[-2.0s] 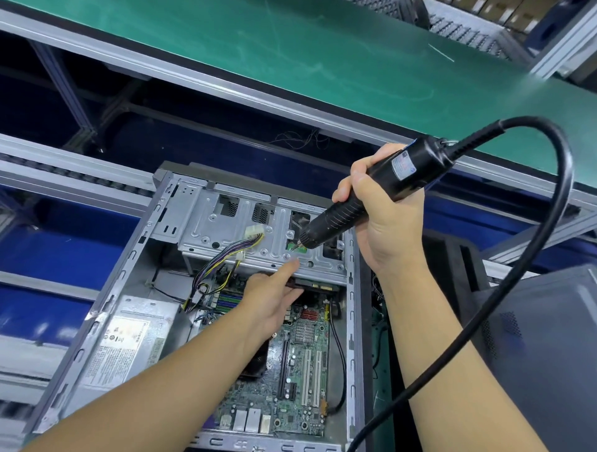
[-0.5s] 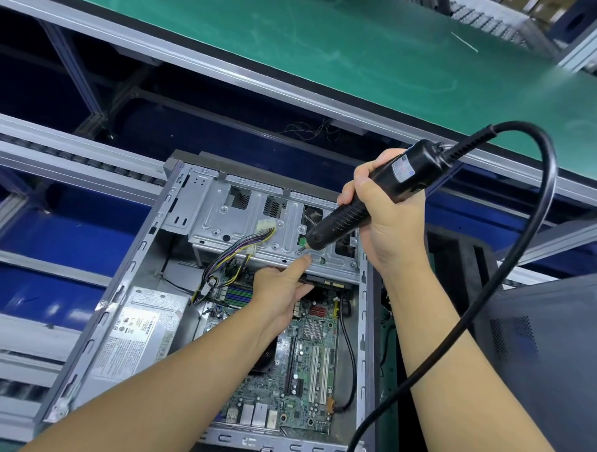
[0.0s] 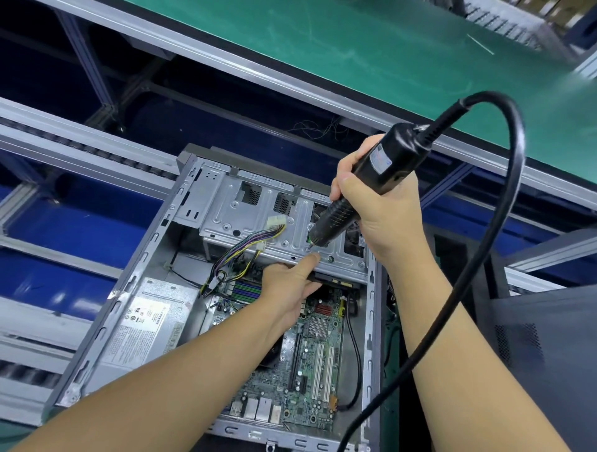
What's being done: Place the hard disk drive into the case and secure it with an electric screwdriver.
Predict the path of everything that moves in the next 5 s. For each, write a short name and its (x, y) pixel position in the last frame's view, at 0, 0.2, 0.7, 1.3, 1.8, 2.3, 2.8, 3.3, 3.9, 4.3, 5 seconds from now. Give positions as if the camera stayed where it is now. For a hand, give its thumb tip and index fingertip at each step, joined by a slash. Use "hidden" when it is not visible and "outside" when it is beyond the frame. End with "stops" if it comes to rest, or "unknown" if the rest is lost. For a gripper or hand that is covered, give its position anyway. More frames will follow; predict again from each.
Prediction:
black electric screwdriver: (371, 182) (364, 178) (362, 178) (405, 172) outside outside outside outside outside outside outside
small silver screw: hidden hidden hidden hidden hidden hidden hidden hidden (451, 308) (399, 289) (379, 298)
left hand: (319, 256)/(311, 264) (320, 257)/(312, 263) (319, 256)/(313, 264) (319, 253)/(305, 267) (432, 328)/(418, 340) (381, 363)/(382, 366) (376, 367)/(377, 369) (403, 379)/(395, 374) (441, 316)/(446, 304) (396, 299)/(395, 283) (377, 304)/(383, 290)
right hand: (339, 176)/(353, 163) (330, 177)/(343, 162) (330, 176)/(339, 165) (358, 168)/(378, 150) (559, 293)/outside (568, 404)/outside (554, 398)/(592, 403) (561, 401)/(593, 405) outside outside (567, 285)/outside

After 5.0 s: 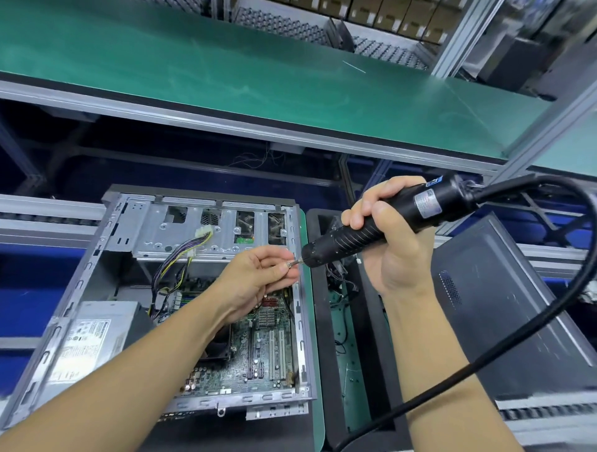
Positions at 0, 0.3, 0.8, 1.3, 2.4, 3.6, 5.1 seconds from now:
black electric screwdriver: (390, 218) (388, 218) (367, 202) (344, 179) (323, 186) (304, 183) (488, 335)
small silver screw: (290, 265) (291, 262) (290, 250) (288, 225) (276, 238) hidden hidden
left hand: (288, 269)/(292, 258) (288, 268)/(290, 256) (288, 252)/(296, 241) (277, 254)/(268, 274) (282, 259)/(284, 269) (284, 260)/(284, 267) (340, 383)/(341, 366)
right hand: (364, 203)/(378, 192) (362, 204)/(378, 192) (344, 191)/(355, 180) (321, 174)/(329, 160) (300, 186)/(304, 172) (282, 184)/(282, 173) (457, 322)/(475, 316)

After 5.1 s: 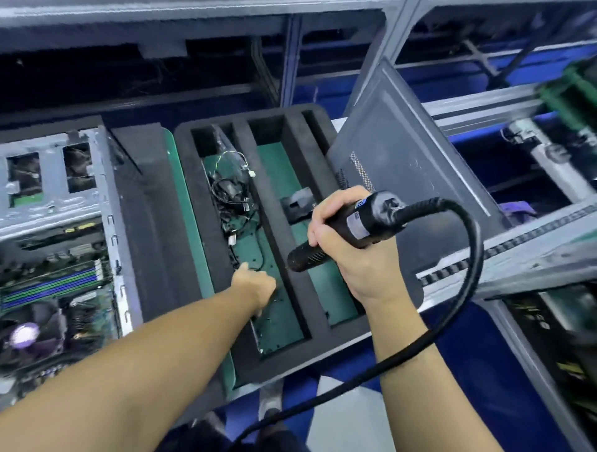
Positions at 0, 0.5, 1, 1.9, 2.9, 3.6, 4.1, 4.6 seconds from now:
black electric screwdriver: (347, 228) (342, 229) (291, 111) outside outside outside outside outside
small silver screw: hidden hidden (207, 177) outside outside outside hidden hidden
left hand: (258, 310)/(259, 293) (263, 307)/(267, 298) (199, 170)/(202, 166) outside outside (37, 217)/(68, 233) (43, 218)/(71, 232) (23, 214)/(61, 236)
right hand: (313, 222)/(324, 209) (306, 223)/(316, 209) (252, 99)/(268, 69) outside outside outside outside outside

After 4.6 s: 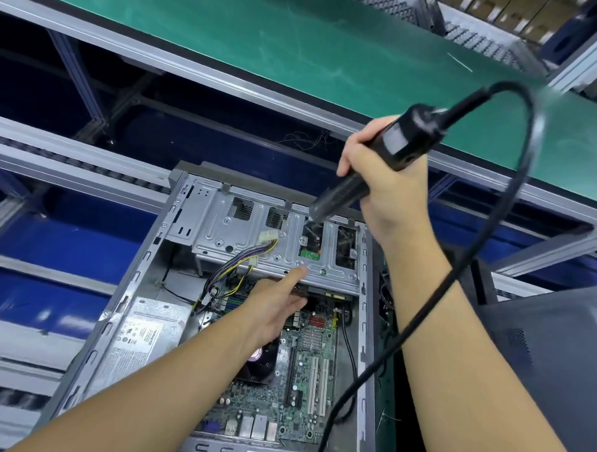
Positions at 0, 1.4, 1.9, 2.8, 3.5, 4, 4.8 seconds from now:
black electric screwdriver: (378, 161) (570, 440) outside outside (565, 285) (506, 242) (445, 209)
small silver screw: hidden hidden hidden (393, 280) (373, 280) (386, 278) (369, 251)
left hand: (307, 265)/(296, 280) (366, 414)/(370, 398) (407, 400)/(403, 401) (389, 286)/(399, 275) (370, 286)/(381, 276) (367, 270)/(377, 245) (326, 273)/(295, 283)
right hand: (342, 156)/(353, 144) (527, 417)/(565, 424) (570, 406)/outside (582, 270)/outside (522, 252)/(566, 248) (469, 219)/(504, 210) (419, 196)/(438, 188)

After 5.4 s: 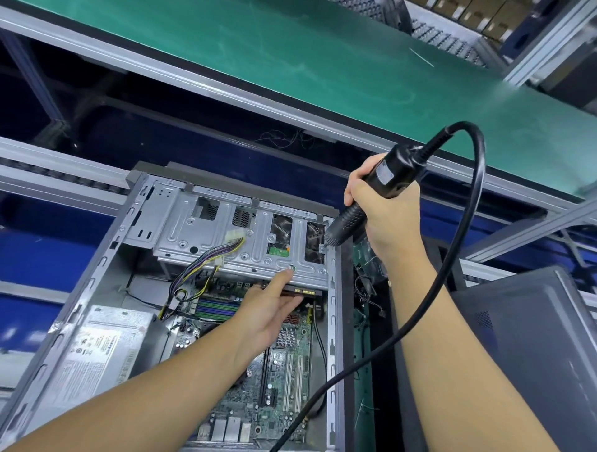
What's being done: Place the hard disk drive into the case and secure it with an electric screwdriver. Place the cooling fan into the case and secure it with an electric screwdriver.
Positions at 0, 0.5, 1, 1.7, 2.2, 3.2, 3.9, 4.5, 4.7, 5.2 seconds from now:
black electric screwdriver: (378, 190) (376, 190) (410, 184) (362, 322) (303, 355) (473, 451) (457, 392) (461, 392) (457, 401) (469, 403)
black cooling fan: (366, 287) (366, 287) (366, 287) (366, 287) (366, 287) (366, 287) (371, 290) (406, 288) (429, 300) (410, 350)
left hand: (296, 269)/(270, 281) (298, 270)/(271, 279) (295, 268)/(266, 279) (303, 280)/(316, 279) (294, 319)/(281, 269) (397, 355)/(398, 358) (377, 298)/(366, 276) (418, 265)/(414, 275) (407, 274)/(436, 273) (417, 335)/(442, 329)
right hand: (351, 185)/(357, 177) (351, 181)/(357, 174) (380, 173)/(394, 161) (320, 328)/(332, 292) (291, 396)/(287, 365) outside/(463, 441) (451, 394)/(456, 394) (450, 388)/(445, 386) (440, 411)/(433, 393) (456, 394)/(434, 372)

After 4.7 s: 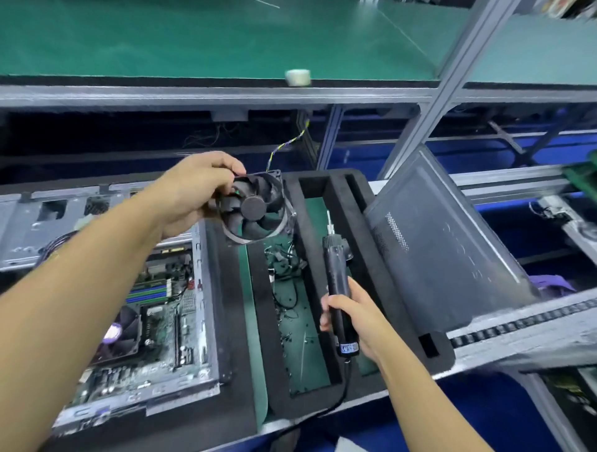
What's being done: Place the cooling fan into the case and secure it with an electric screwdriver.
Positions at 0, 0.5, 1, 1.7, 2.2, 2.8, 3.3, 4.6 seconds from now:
black electric screwdriver: (340, 291) (328, 283) (165, 281) (184, 315) (317, 296) (347, 306) (346, 308) (210, 362)
black cooling fan: (254, 207) (241, 255) (80, 337) (51, 397) hidden hidden hidden (52, 397)
left hand: (225, 191)/(244, 179) (246, 241)/(264, 226) (110, 297)/(111, 280) (110, 378)/(95, 381) (243, 263)/(213, 268) (285, 309)/(289, 305) (287, 330)/(291, 317) (121, 281)/(127, 266)
right hand: (322, 304)/(323, 293) (303, 278)/(303, 272) (119, 301)/(136, 275) (147, 325)/(165, 306) (293, 299)/(297, 289) (331, 307)/(331, 298) (330, 310)/(330, 302) (183, 385)/(186, 361)

